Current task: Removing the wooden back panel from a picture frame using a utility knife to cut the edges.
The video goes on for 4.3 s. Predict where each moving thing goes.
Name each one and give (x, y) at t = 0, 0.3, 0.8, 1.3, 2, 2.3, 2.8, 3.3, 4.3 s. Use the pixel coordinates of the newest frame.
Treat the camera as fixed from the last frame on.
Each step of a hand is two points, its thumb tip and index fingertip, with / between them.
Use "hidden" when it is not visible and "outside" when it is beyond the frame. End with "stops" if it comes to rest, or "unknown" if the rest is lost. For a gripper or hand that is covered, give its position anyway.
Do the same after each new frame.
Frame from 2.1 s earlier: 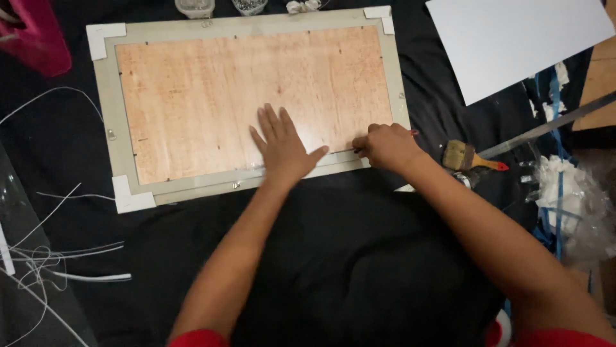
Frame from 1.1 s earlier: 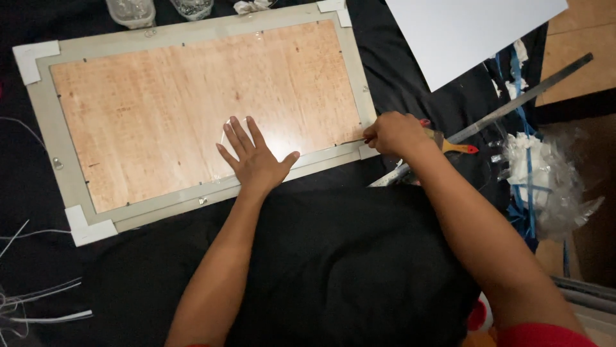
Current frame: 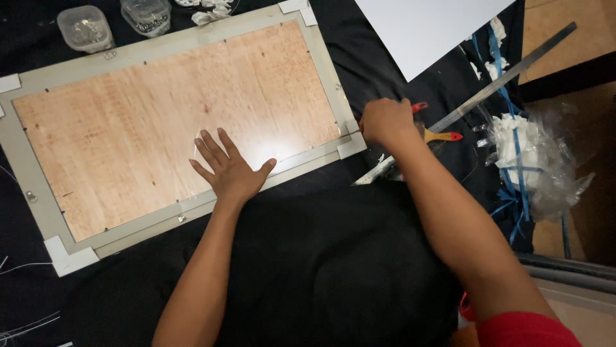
red utility knife: (387, 119) (388, 119) (364, 126) (325, 69) (318, 62) (317, 61) (327, 71) (339, 99) (359, 154)
left hand: (270, 159)/(220, 132) (270, 159)/(220, 131) (282, 159)/(261, 126) (297, 193)/(284, 136) (297, 190)/(283, 134) stops
right hand: (373, 126)/(372, 125) (376, 122)/(375, 125) (350, 114)/(353, 107) (317, 63)/(320, 46) (310, 57)/(311, 42) (311, 58)/(312, 43) (324, 62)/(319, 55) (331, 96)/(329, 90) (350, 154)/(348, 146)

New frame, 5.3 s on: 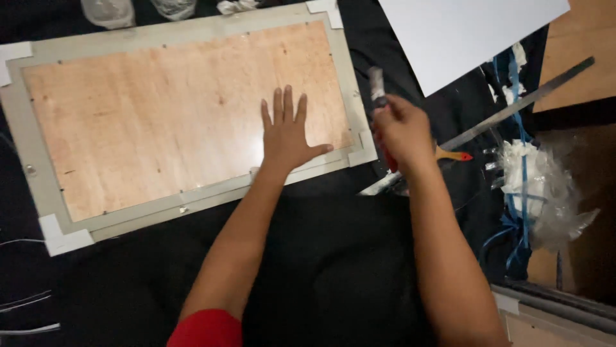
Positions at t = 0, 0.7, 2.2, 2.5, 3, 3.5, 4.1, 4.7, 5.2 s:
red utility knife: (384, 120) (375, 149) (377, 139) (376, 140) (375, 140) (375, 142) (389, 135) (391, 137) (387, 153)
right hand: (377, 113)/(384, 102) (362, 158)/(357, 149) (354, 150)/(352, 145) (353, 152)/(350, 146) (353, 151)/(350, 146) (354, 152)/(350, 148) (361, 143)/(361, 139) (377, 133)/(378, 131) (373, 136)/(375, 137)

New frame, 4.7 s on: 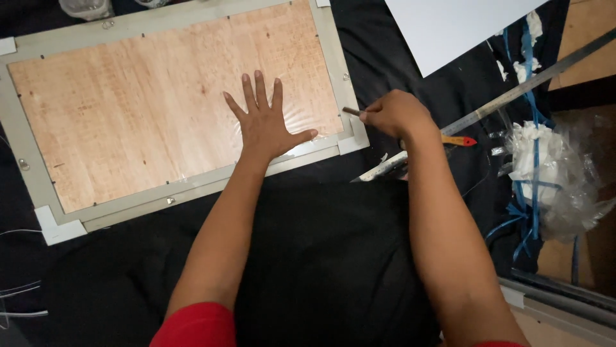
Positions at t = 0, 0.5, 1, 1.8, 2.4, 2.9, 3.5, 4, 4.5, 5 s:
red utility knife: (380, 121) (376, 139) (368, 142) (373, 141) (374, 136) (370, 128) (372, 128) (371, 123) (374, 122) (392, 116)
left hand: (318, 132)/(278, 82) (321, 129)/(277, 82) (331, 116)/(284, 76) (331, 115)/(281, 78) (330, 113)/(281, 78) (336, 122)/(281, 79) stops
right hand: (365, 118)/(367, 116) (360, 121)/(364, 123) (350, 127)/(358, 128) (355, 115)/(367, 122) (360, 112)/(365, 119) (356, 108)/(361, 111) (352, 139)/(350, 129) (352, 136)/(347, 130) (361, 124)/(362, 127) (373, 117)/(375, 123)

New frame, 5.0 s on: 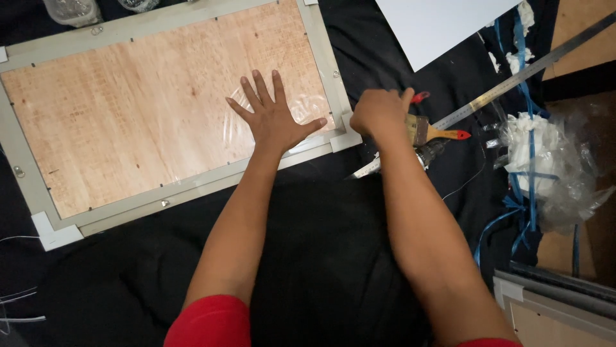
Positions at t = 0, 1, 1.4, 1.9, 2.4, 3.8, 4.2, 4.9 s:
red utility knife: (385, 111) (312, 134) (307, 134) (301, 146) (275, 143) (286, 138) (277, 142) (204, 178)
left hand: (325, 122)/(275, 74) (243, 156)/(194, 102) (225, 144)/(180, 94) (224, 153)/(168, 96) (230, 147)/(180, 96) (235, 153)/(173, 92) (221, 139)/(160, 85) (174, 174)/(109, 110)
right hand: (366, 112)/(368, 118) (297, 148)/(295, 138) (294, 147)/(291, 137) (278, 163)/(277, 155) (252, 160)/(252, 152) (268, 152)/(269, 143) (262, 152)/(260, 141) (197, 185)/(189, 173)

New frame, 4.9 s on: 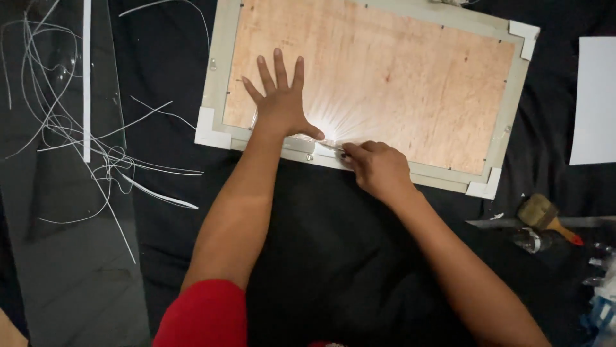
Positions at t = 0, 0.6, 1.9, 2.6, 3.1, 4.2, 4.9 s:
red utility knife: (360, 157) (360, 154) (372, 166) (366, 152) (369, 153) (380, 175) (328, 153)
left hand: (318, 139)/(298, 60) (318, 139)/(296, 61) (326, 141)/(307, 63) (324, 142)/(307, 61) (324, 142)/(306, 61) (331, 137)/(309, 60) (243, 117)/(191, 64)
right hand: (351, 161)/(348, 147) (352, 161)/(343, 147) (357, 169)/(360, 156) (347, 156)/(344, 143) (352, 157)/(349, 147) (372, 179)/(374, 166) (309, 153)/(320, 141)

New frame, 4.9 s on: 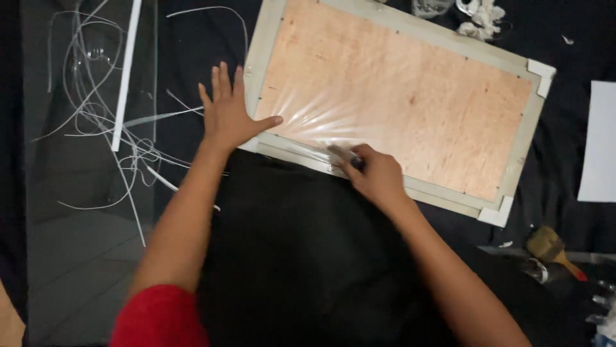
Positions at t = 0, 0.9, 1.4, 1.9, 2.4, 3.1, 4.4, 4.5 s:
red utility knife: (360, 164) (305, 129) (309, 126) (315, 102) (351, 56) (515, 166) (506, 141) (514, 136)
clear plastic film: (395, 101) (395, 101) (395, 101) (395, 101) (390, 96) (397, 90) (406, 94) (408, 89)
left hand: (281, 122)/(241, 69) (270, 125)/(236, 79) (255, 120)/(237, 76) (262, 114)/(238, 78) (344, 110)/(346, 89) (389, 79)/(388, 82) (369, 82)/(372, 83) (372, 77)/(375, 79)
right hand: (342, 162)/(352, 152) (280, 129)/(303, 129) (294, 128)/(305, 120) (306, 101)/(312, 95) (333, 60)/(340, 47) (501, 153)/(500, 149) (502, 141)/(518, 111) (499, 131)/(518, 107)

